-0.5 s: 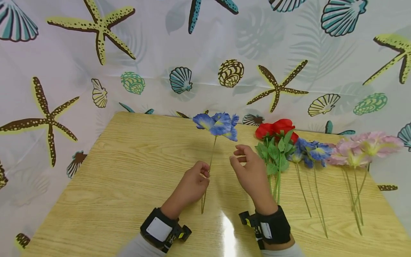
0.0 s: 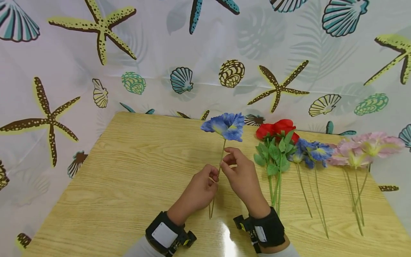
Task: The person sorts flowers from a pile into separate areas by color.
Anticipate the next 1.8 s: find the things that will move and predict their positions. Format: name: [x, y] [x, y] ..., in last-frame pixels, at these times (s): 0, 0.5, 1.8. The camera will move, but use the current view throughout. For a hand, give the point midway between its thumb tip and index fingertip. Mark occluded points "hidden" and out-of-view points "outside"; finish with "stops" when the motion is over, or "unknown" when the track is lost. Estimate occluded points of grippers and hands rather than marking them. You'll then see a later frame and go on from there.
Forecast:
blue artificial flower: [225, 139] [231, 139] [307, 133]
left hand: [218, 177] [221, 176] [208, 170]
right hand: [222, 155] [227, 152] [302, 148]

